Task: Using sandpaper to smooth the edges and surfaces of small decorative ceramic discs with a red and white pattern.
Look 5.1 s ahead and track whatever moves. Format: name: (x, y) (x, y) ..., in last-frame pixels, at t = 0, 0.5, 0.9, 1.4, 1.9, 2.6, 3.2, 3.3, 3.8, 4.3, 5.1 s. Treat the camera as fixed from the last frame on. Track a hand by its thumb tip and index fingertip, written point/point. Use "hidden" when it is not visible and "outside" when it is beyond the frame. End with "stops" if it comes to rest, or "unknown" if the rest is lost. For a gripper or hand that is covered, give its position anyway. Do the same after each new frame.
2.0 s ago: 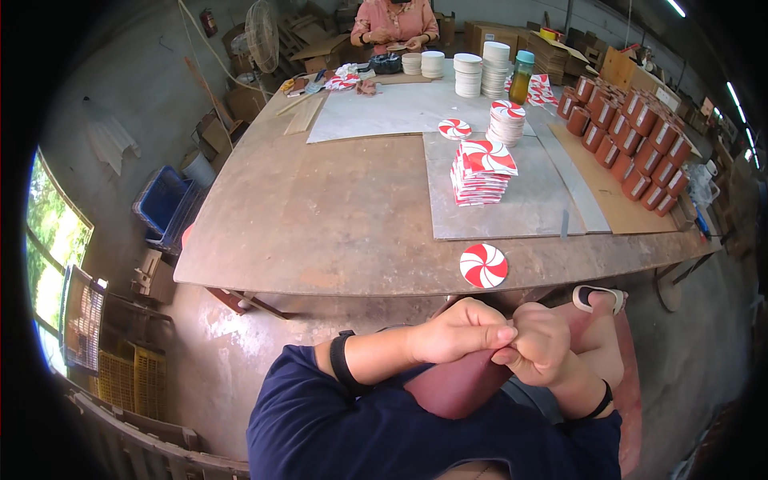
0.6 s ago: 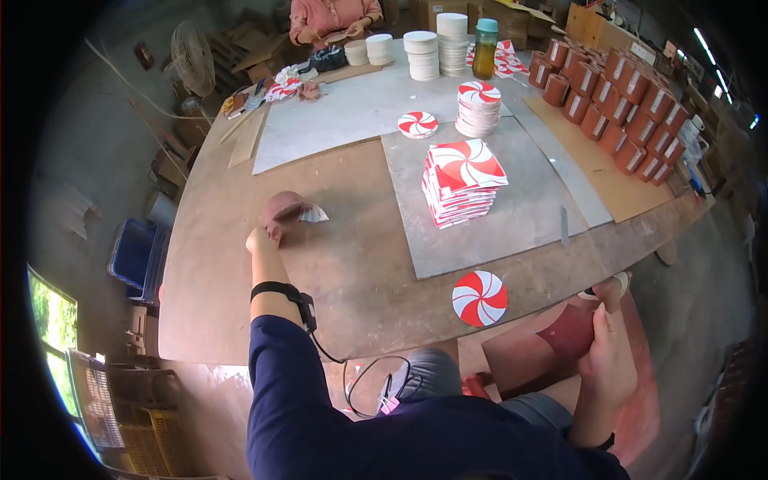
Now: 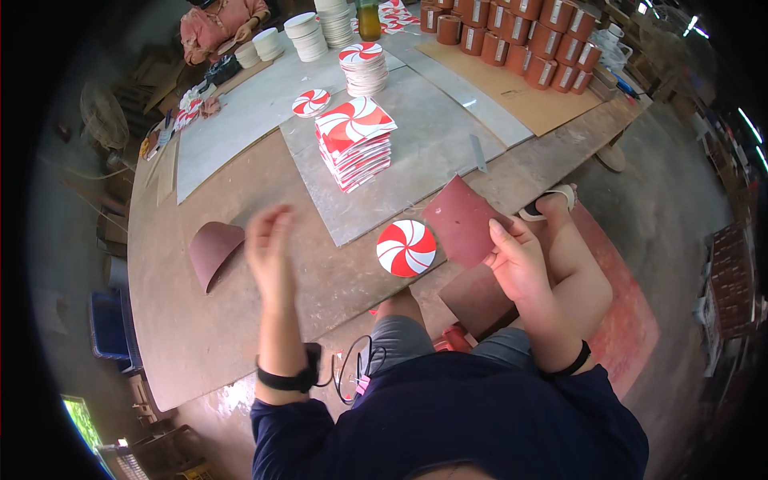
red and white swirl ceramic disc: (406, 248) (406, 248) (406, 248) (406, 246) (405, 245) (431, 244) (491, 258) (484, 261) (475, 257) stops
flat maroon sandpaper piece: (463, 223) (492, 313) (509, 337) (527, 295) (519, 298) (528, 291) (536, 257) (552, 249) (511, 287) (538, 260) (518, 284)
left hand: (279, 221)/(273, 207) (487, 316)/(483, 298) (511, 329)/(495, 313) (422, 268)/(397, 230) (428, 276)/(399, 226) (427, 268)/(438, 233) (473, 280)/(490, 251) (466, 283)/(487, 250) (467, 288)/(490, 261) stops
right hand: (496, 224)/(484, 211) (533, 298)/(513, 288) (515, 341)/(494, 324) (535, 292)/(523, 274) (522, 300)/(517, 284) (522, 292)/(523, 270) (519, 270)/(520, 242) (533, 263)/(536, 230) (512, 286)/(507, 255) (524, 275)/(523, 242) (512, 289)/(514, 254)

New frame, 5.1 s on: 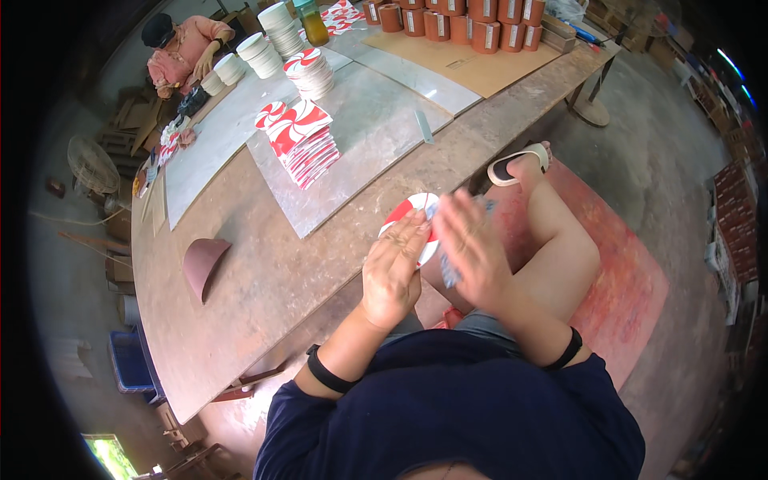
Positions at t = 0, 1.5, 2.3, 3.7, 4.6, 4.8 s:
red and white swirl ceramic disc: (412, 226) (412, 235) (407, 230) (410, 237) (396, 222) (400, 226)
flat maroon sandpaper piece: (458, 241) (502, 206) (510, 206) (465, 246) (505, 219) (494, 226)
left hand: (411, 257)/(425, 226) (406, 248)/(406, 230) (393, 244)/(393, 238) (396, 258)/(398, 250) (370, 234)/(365, 209) (376, 234)/(367, 213)
right hand: (456, 248)/(445, 211) (509, 230)/(498, 192) (513, 231)/(499, 197) (467, 249)/(447, 221) (518, 212)/(499, 200) (502, 227)/(489, 207)

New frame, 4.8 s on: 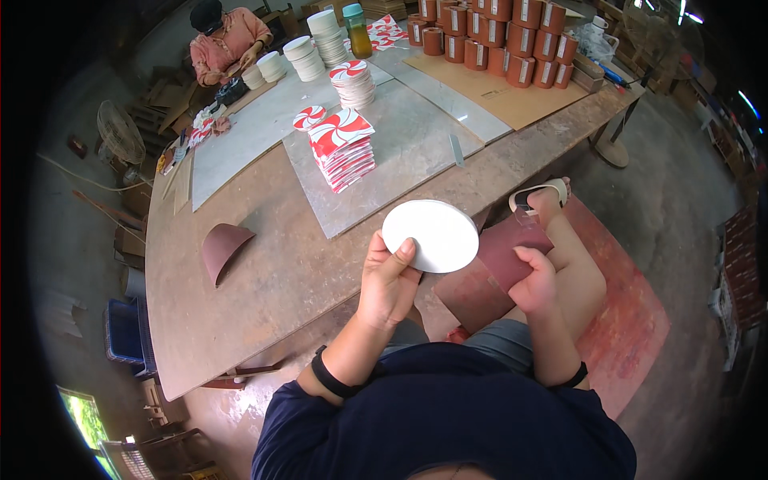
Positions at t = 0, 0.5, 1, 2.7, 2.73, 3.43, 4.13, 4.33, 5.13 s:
red and white swirl ceramic disc: (431, 236) (437, 240) (459, 256) (442, 266) (440, 267) (439, 271) (440, 273) (439, 265) (447, 272)
flat maroon sandpaper piece: (512, 248) (502, 250) (488, 229) (482, 269) (482, 259) (487, 254) (497, 247) (473, 279) (502, 240)
left hand: (408, 241)/(401, 221) (431, 261)/(413, 247) (449, 278)/(457, 240) (461, 311)/(438, 229) (461, 311)/(437, 231) (456, 313)/(436, 227) (456, 317)/(439, 230) (450, 311)/(438, 227) (463, 315)/(449, 233)
right hand: (521, 250)/(509, 231) (499, 259)/(493, 231) (482, 241)/(479, 206) (468, 290)/(456, 265) (475, 279)/(466, 252) (482, 271)/(470, 245) (482, 274)/(474, 245) (470, 298)/(454, 275) (497, 263)/(484, 240)

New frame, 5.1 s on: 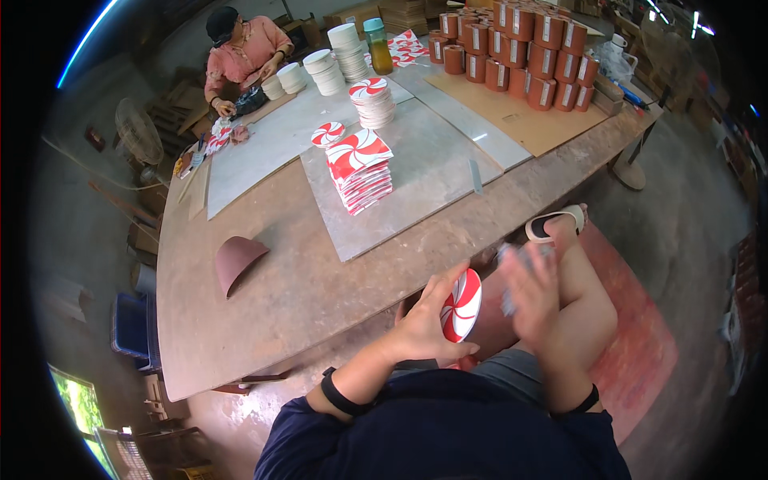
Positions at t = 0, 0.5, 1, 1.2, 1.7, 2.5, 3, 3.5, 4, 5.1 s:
red and white swirl ceramic disc: (461, 305) (468, 260) (480, 248) (480, 252) (475, 249) (476, 246) (473, 245) stops
flat maroon sandpaper piece: (518, 276) (539, 264) (520, 256) (510, 258) (509, 262) (512, 258) (495, 258) (487, 265) (496, 267) (504, 269)
left hand: (473, 348)/(465, 265) (471, 296)/(473, 234) (484, 282)/(487, 229) (482, 283)/(484, 229) (471, 275)/(482, 223) (473, 277)/(486, 224) (467, 273)/(481, 221) (461, 271)/(487, 227) (459, 271)/(485, 227) (459, 277)/(489, 230)
right hand: (511, 298)/(501, 274) (536, 289)/(541, 252) (517, 275)/(527, 244) (510, 273)/(518, 244) (500, 278)/(518, 250) (501, 270)/(521, 244) (489, 266)/(511, 241) (480, 274)/(501, 247) (483, 277)/(506, 255) (491, 281)/(511, 253)

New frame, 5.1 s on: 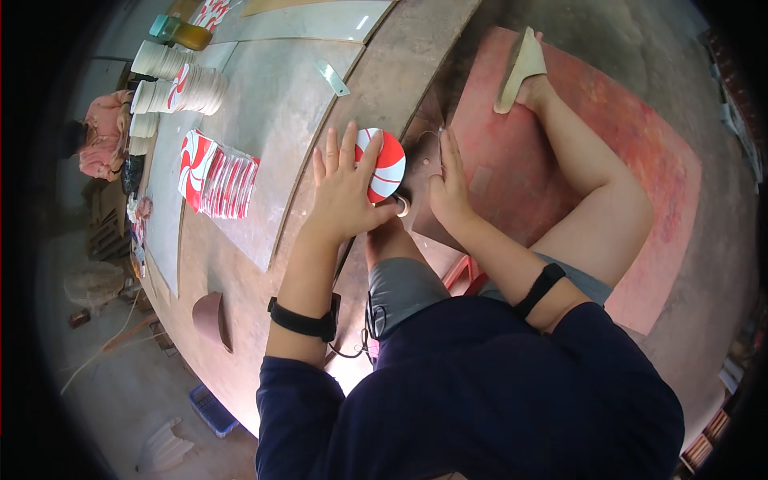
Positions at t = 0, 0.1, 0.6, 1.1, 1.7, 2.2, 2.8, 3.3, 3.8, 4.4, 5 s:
flat maroon sandpaper piece: (442, 154) (431, 152) (407, 175) (431, 156) (427, 158) (404, 174) (408, 171) (430, 153) (406, 179) (465, 141) (412, 175)
left hand: (388, 200)/(383, 129) (405, 206)/(369, 131) (395, 197)/(374, 133) (387, 193)/(374, 133) stops
right hand: (434, 175)/(437, 131) (433, 178)/(437, 130) (412, 187)/(414, 144) (420, 177)/(429, 137) (419, 175)/(426, 131) (414, 178)/(417, 137) (415, 179)/(423, 134) (423, 172)/(434, 129) (415, 185)/(422, 143) (454, 157)/(466, 121) (408, 186)/(411, 147)

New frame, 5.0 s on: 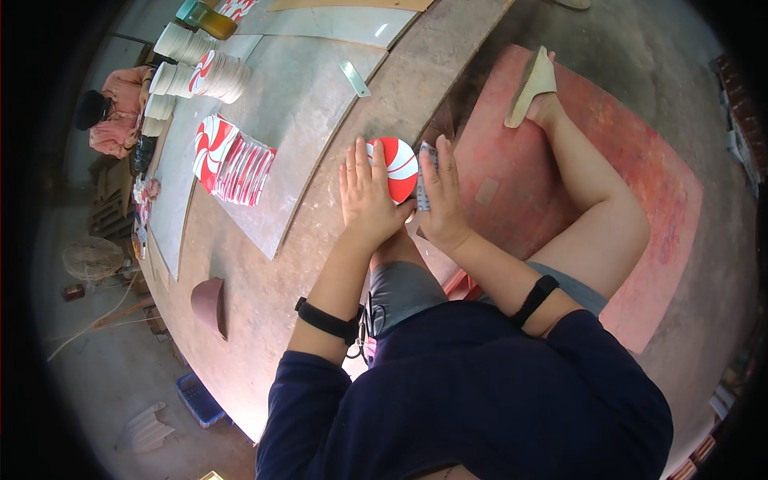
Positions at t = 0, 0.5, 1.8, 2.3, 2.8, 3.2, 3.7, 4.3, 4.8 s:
flat maroon sandpaper piece: (425, 178) (420, 178) (424, 175) (428, 173) (421, 171) (415, 180) (437, 165) (419, 184) (437, 166)
right hand: (420, 188)/(427, 151) (425, 185)/(431, 147) (424, 186)/(432, 147) (427, 185)/(433, 146) (423, 180)/(433, 141) (420, 187)/(419, 149) (436, 181)/(440, 145) (417, 194)/(416, 157) (427, 182)/(432, 144)

